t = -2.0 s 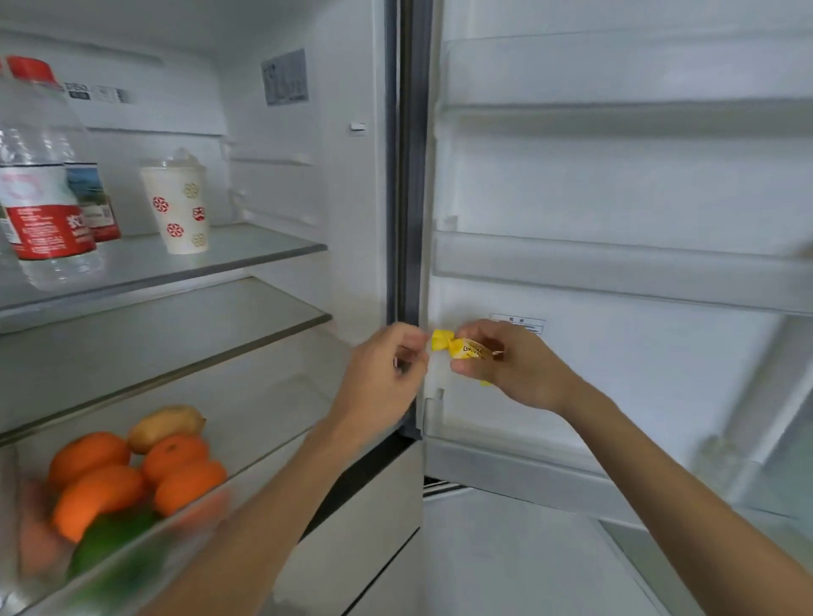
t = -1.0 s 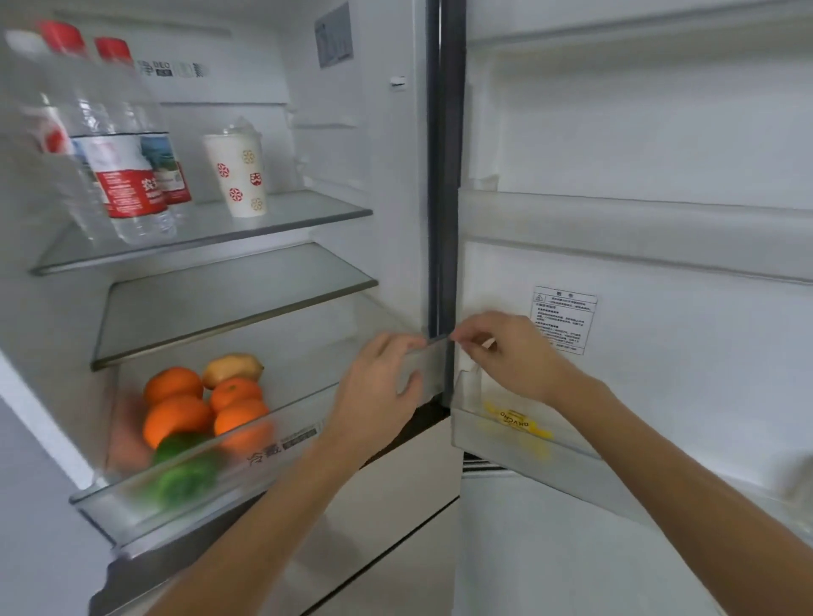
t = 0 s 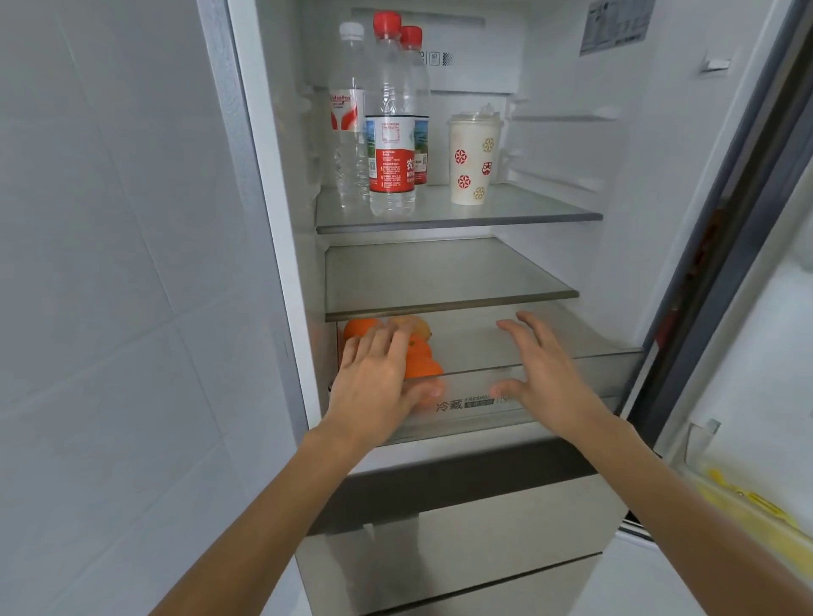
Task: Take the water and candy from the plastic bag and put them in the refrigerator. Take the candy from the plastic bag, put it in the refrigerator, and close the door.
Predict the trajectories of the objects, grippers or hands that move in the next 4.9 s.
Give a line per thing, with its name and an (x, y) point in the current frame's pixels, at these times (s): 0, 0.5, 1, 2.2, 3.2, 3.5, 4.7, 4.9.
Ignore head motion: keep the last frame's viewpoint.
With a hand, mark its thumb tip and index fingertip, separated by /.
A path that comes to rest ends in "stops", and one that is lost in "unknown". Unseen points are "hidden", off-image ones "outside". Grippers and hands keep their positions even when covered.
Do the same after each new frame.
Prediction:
clear plastic fruit drawer: (476, 375) (457, 330) (449, 325) (463, 333) hidden hidden hidden hidden
left hand: (443, 382)/(413, 320) (421, 329)/(392, 296) (413, 319)/(387, 303) outside unknown
right hand: (489, 390)/(500, 321) (458, 334)/(461, 287) (454, 323)/(462, 292) outside unknown

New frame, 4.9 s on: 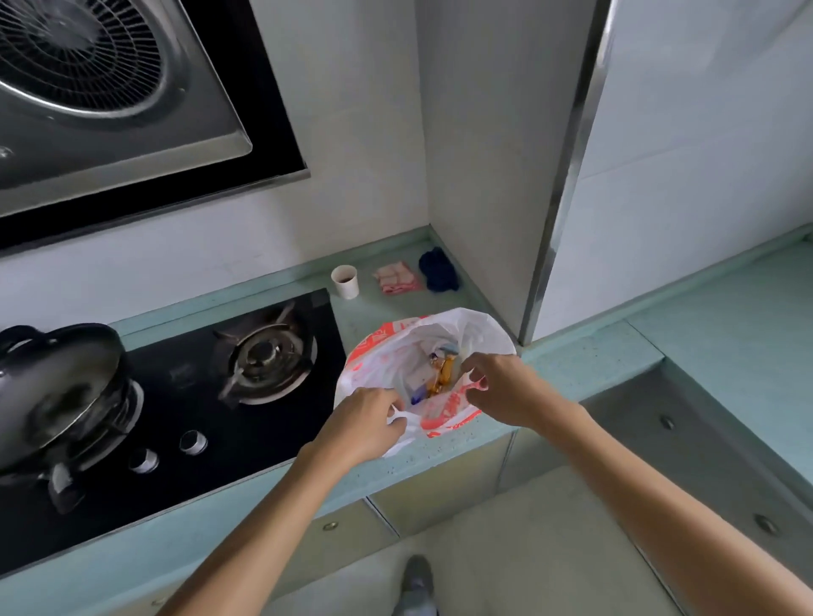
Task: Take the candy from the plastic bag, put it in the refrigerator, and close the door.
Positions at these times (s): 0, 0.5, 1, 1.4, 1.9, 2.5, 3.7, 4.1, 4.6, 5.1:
white and red plastic bag: (426, 375) (427, 383) (422, 374) (424, 388) (416, 375) (407, 353) stops
bunch of gold wrapped candies: (442, 373) (442, 373) (442, 373) (443, 374) (445, 375) (401, 350) (414, 351) (428, 343) (511, 370) outside
bunch of blue and gold wrapped candies: hidden (443, 345) (443, 345) (445, 347) (448, 349) hidden (458, 341) (480, 338) (583, 400) hidden
left hand: (401, 414)/(403, 402) (417, 384)/(424, 385) (436, 380)/(434, 387) (457, 390)/(447, 392) (442, 379)/(436, 360) (398, 351)/(406, 340) (412, 346)/(422, 336) (427, 339)/(443, 325) (511, 370)/(571, 344) outside
right hand: (472, 388)/(461, 367) (456, 319)/(452, 304) (447, 356)/(440, 361) (458, 369)/(462, 370) (454, 359)/(463, 361) (440, 344)/(431, 347) (455, 350)/(459, 354) (467, 353)/(472, 331) (546, 416)/(551, 390) outside

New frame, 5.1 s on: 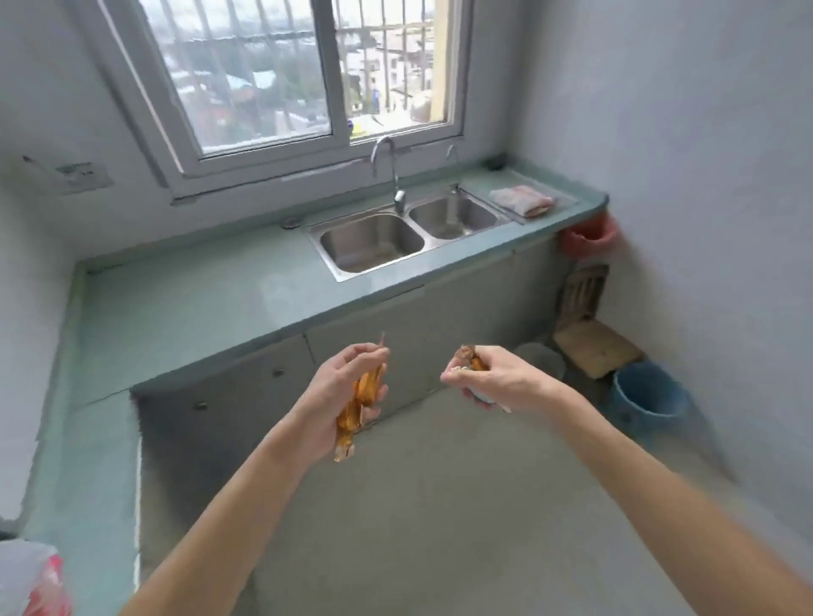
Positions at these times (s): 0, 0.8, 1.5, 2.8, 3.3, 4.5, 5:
bunch of gold wrapped candies: (358, 404) (796, 415) outside hidden hidden hidden hidden
bunch of blue and gold wrapped candies: (475, 373) outside outside hidden hidden hidden hidden
left hand: (395, 357)/(387, 357) outside outside unknown
right hand: (444, 376)/(453, 383) outside outside unknown

